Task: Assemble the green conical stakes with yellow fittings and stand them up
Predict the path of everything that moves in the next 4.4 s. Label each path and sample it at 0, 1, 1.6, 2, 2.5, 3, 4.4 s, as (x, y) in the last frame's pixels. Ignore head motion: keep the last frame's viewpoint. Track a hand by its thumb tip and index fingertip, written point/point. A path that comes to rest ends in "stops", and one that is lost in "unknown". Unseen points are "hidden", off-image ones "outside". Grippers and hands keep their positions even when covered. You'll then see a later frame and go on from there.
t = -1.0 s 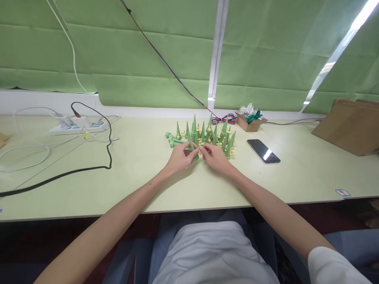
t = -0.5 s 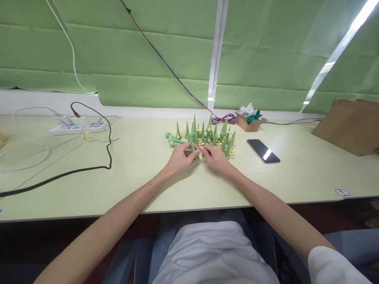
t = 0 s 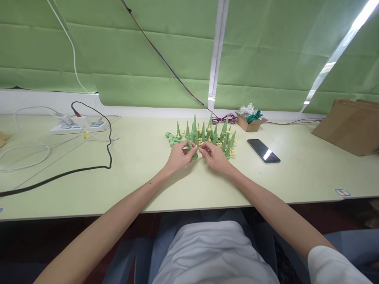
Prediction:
green conical stake: (174, 144) (174, 144) (174, 144) (174, 144) (174, 144) (179, 146) (192, 144)
left hand: (199, 148)/(195, 150) (200, 150)/(198, 153) (197, 150)/(195, 148) (195, 146)/(191, 139) (175, 146)/(180, 140) (175, 149)/(177, 147) (194, 146)/(193, 144)
right hand: (200, 149)/(201, 152) (201, 148)/(207, 157) (202, 146)/(210, 155) (202, 147)/(209, 156) (210, 149)/(204, 145) (215, 153)/(206, 148) (208, 156)/(205, 156)

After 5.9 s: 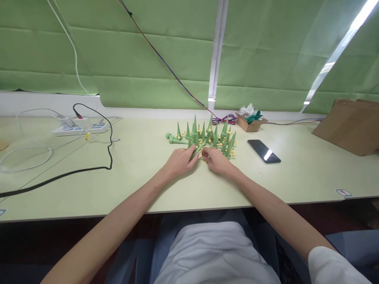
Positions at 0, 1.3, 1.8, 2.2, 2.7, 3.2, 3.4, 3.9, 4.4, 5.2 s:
left hand: (198, 154)/(195, 154) (199, 149)/(195, 154) (199, 151)/(193, 154) (200, 151)/(194, 153) (201, 150)/(195, 152) stops
right hand: (206, 158)/(203, 158) (204, 157)/(202, 157) (203, 152)/(202, 153) (201, 153)/(201, 154) stops

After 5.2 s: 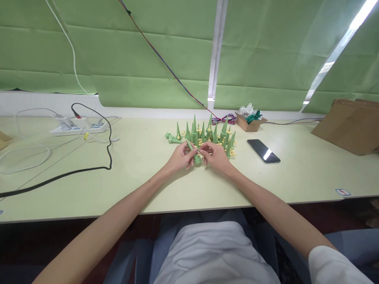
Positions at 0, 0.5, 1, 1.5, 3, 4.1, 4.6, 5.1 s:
small yellow fitting: (198, 151) (199, 151) (197, 149) (197, 151) (203, 145) stops
left hand: (202, 147)/(195, 150) (201, 148)/(196, 152) (197, 143)/(191, 148) (199, 144)/(194, 150) (193, 139)/(192, 151) (203, 150)/(193, 161) (202, 149)/(193, 158) (194, 140)/(199, 163)
right hand: (199, 151)/(202, 153) (198, 150)/(202, 154) (198, 148)/(200, 151) (197, 149)/(200, 155) (204, 143)/(208, 154) stops

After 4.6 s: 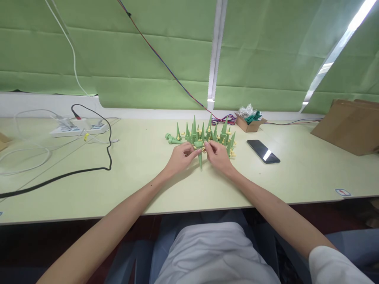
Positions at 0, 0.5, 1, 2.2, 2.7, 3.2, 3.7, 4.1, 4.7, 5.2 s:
left hand: (202, 150)/(193, 159) (194, 141)/(199, 164) (198, 145)/(202, 162) (203, 155)/(196, 156) (202, 155)/(197, 153) (199, 146)/(195, 149) (200, 147)/(198, 161) (202, 153)/(194, 159) (203, 154)/(199, 149) (198, 142)/(200, 157)

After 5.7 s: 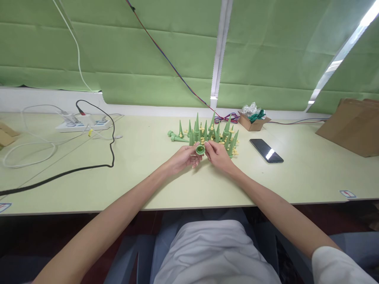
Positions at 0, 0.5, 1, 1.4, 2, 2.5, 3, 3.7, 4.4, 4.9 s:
left hand: (203, 143)/(202, 156) (203, 144)/(202, 157) (205, 147)/(200, 158) (204, 148)/(196, 159) (204, 150)/(196, 159) (203, 152)/(196, 158) (205, 151)/(201, 155) (203, 142)/(202, 157) (205, 148)/(198, 159) (205, 154)/(194, 160)

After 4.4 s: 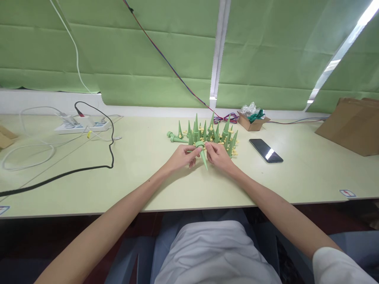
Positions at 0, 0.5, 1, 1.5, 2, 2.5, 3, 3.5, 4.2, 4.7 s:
left hand: (205, 149)/(198, 160) (204, 154)/(194, 161) (203, 155)/(199, 156) (196, 143)/(197, 156) (201, 149)/(202, 160) (204, 156)/(198, 162) stops
right hand: (205, 142)/(210, 154) (205, 143)/(213, 159) (204, 142)/(211, 158) (204, 144)/(209, 156) (202, 147)/(206, 158) (201, 149)/(209, 159) (203, 148)/(211, 159) (202, 147)/(212, 159) (201, 147)/(211, 158) (204, 151)/(212, 159)

